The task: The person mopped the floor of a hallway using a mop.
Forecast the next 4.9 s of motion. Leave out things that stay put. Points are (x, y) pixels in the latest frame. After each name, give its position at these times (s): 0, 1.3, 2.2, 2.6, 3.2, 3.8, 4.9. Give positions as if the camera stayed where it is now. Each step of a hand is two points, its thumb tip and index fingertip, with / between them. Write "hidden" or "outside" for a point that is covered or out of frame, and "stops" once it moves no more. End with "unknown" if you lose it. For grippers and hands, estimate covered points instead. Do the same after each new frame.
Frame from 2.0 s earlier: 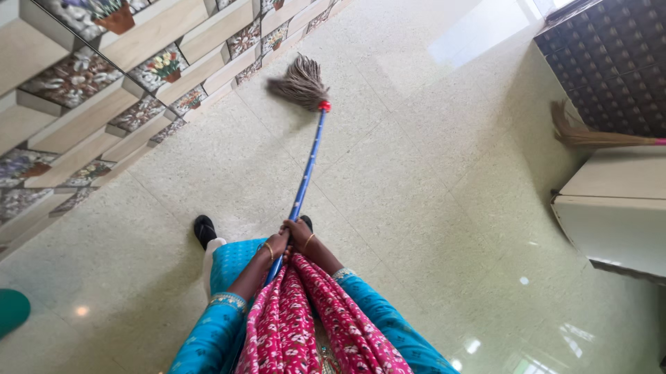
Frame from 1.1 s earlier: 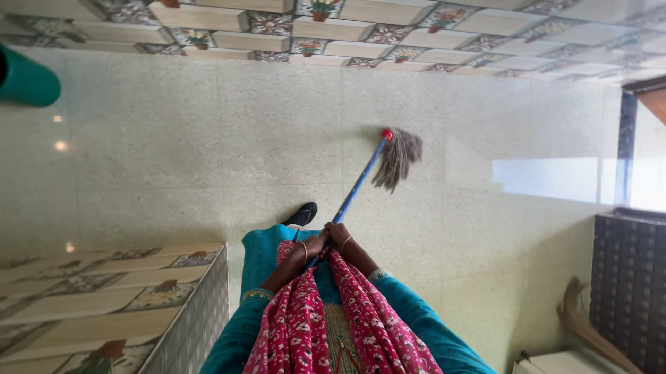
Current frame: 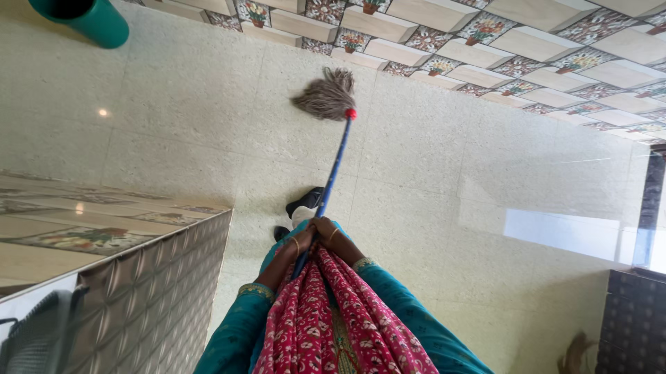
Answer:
string mop with blue handle: (339, 156) (244, 228) (445, 260) (375, 276) (313, 331) (442, 317) (278, 266)
left hand: (314, 219)/(318, 239) (280, 302)/(297, 311) (425, 329)/(425, 329) (393, 351)/(395, 344) outside outside (329, 330)/(348, 336)
right hand: (305, 217)/(303, 224) (272, 306)/(278, 303) (413, 319)/(413, 328) (373, 340)/(374, 349) outside outside (317, 338)/(318, 327)

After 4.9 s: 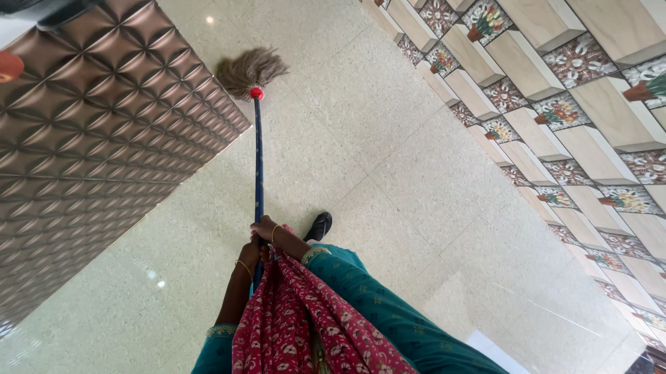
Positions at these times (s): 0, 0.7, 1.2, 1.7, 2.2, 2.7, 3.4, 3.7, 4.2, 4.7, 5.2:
string mop with blue handle: (259, 140) (418, 143) (392, 83) (287, 16) (292, 24) outside (319, 85) (325, 130) (415, 94) (501, 115) (439, 205)
left hand: (258, 227)/(270, 244) (368, 191)/(361, 210) (354, 138)/(351, 141) (300, 98)/(315, 115) (336, 92)/(352, 99) (402, 55)/(414, 69) (356, 141)/(375, 149) (364, 180)/(382, 188) (431, 155)/(447, 168) (507, 181)/(515, 194) (483, 258)/(501, 271)
right hand: (244, 224)/(251, 221) (362, 181)/(354, 187) (347, 119)/(341, 126) (293, 109)/(296, 113) (326, 101)/(330, 106) (391, 63)/(391, 70) (347, 153)/(350, 156) (357, 190)/(360, 195) (421, 160)/(424, 168) (495, 183)/(496, 192) (458, 260)/(462, 264)

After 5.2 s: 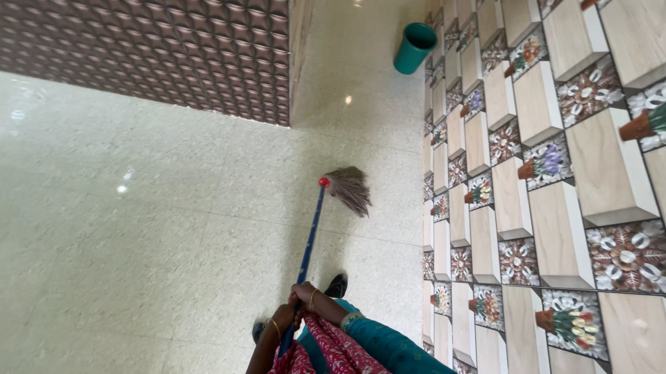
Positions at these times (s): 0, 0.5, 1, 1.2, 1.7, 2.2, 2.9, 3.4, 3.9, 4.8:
string mop with blue handle: (315, 221) (207, 274) (327, 231) (387, 225) (372, 202) (282, 204) (406, 141) (384, 104) (317, 77) (428, 69)
left hand: (300, 288)/(301, 312) (215, 360)/(231, 371) (309, 293)/(316, 311) (358, 278)/(357, 297) (352, 259)/(354, 279) (299, 270)/(315, 280) (381, 181)/(383, 193) (362, 139)/(360, 150) (309, 125)/(319, 135) (404, 102)/(407, 106)
right hand: (288, 287)/(287, 294) (205, 363)/(213, 368) (300, 288)/(302, 291) (348, 272)/(345, 279) (338, 254)/(337, 260) (285, 277)/(289, 280) (373, 183)/(370, 189) (354, 139)/(351, 143) (303, 122)/(304, 125) (398, 95)/(395, 98)

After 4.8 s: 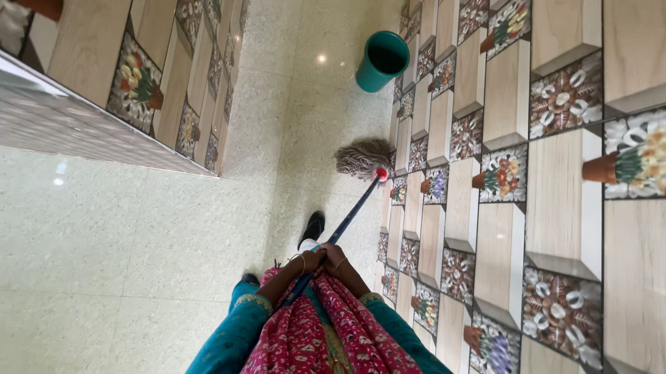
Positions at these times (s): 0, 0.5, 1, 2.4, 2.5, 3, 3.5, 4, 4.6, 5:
string mop with blue handle: (363, 199) (278, 137) (310, 125) (255, 58) (246, 57) (308, 42) (314, 50) (252, 11) outside outside
left hand: (326, 254)/(332, 252) (276, 201)/(289, 216) (303, 193)/(312, 210) (246, 131)/(253, 152) (238, 133)/(249, 152) (282, 108)/(283, 128) (285, 100)/(285, 120) (256, 74)/(270, 89) (348, 15)/(352, 32) outside/(373, 4)
right hand: (320, 241)/(313, 249) (266, 198)/(270, 203) (296, 188)/(296, 192) (233, 129)/(237, 130) (228, 132)/(232, 134) (273, 98)/(272, 106) (277, 102)/(274, 108) (247, 79)/(250, 83) (339, 9)/(337, 17) (360, 0)/(356, 6)

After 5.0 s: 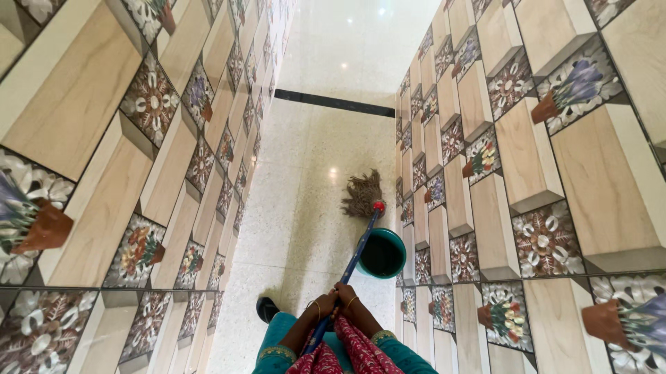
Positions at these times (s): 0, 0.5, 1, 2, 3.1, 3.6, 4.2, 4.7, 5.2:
string mop with blue handle: (365, 236) (266, 230) (314, 232) (271, 174) (338, 189) (289, 137) (300, 109) (376, 118) (335, 84)
left hand: (340, 284)/(340, 306) (255, 299)/(266, 317) (302, 285)/(307, 309) (251, 227)/(254, 246) (304, 231)/(302, 238) (273, 184)/(276, 199) (299, 154)/(303, 167) (350, 153)/(349, 166) (313, 122)/(315, 131)
right hand: (332, 279)/(327, 288) (246, 296)/(247, 306) (292, 284)/(293, 292) (242, 224)/(242, 230) (298, 214)/(291, 219) (266, 178)/(265, 183) (289, 151)/(289, 155) (345, 147)/(341, 151) (309, 115)/(306, 119)

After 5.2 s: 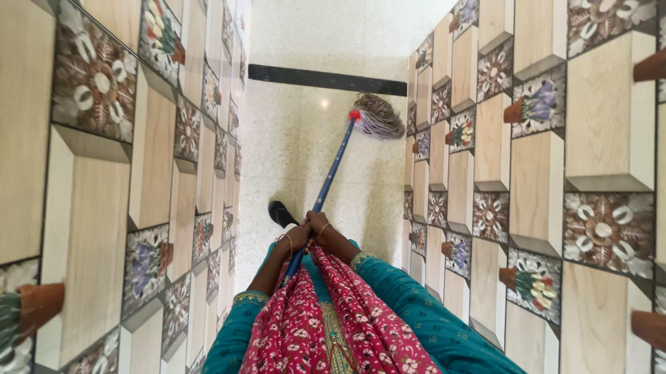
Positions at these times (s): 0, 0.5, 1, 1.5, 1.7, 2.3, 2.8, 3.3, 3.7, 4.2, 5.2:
string mop with blue handle: (338, 158) (257, 130) (353, 128) (359, 153) (314, 160) (313, 194) (399, 237) (279, 278) (252, 316) (365, 355) outside
left hand: (313, 225)/(316, 238) (253, 201)/(262, 220) (331, 183)/(330, 201) (332, 218)/(331, 236) (307, 232)/(312, 237) (310, 261)/(320, 278) (366, 285)/(366, 293) (273, 345)/(280, 364) outside outside outside
right hand: (307, 213)/(304, 222) (245, 197)/(245, 203) (326, 174)/(323, 181) (325, 207)/(321, 218) (292, 219)/(291, 227) (300, 269)/(297, 268) (358, 278)/(349, 287) (257, 342)/(257, 348) outside outside outside

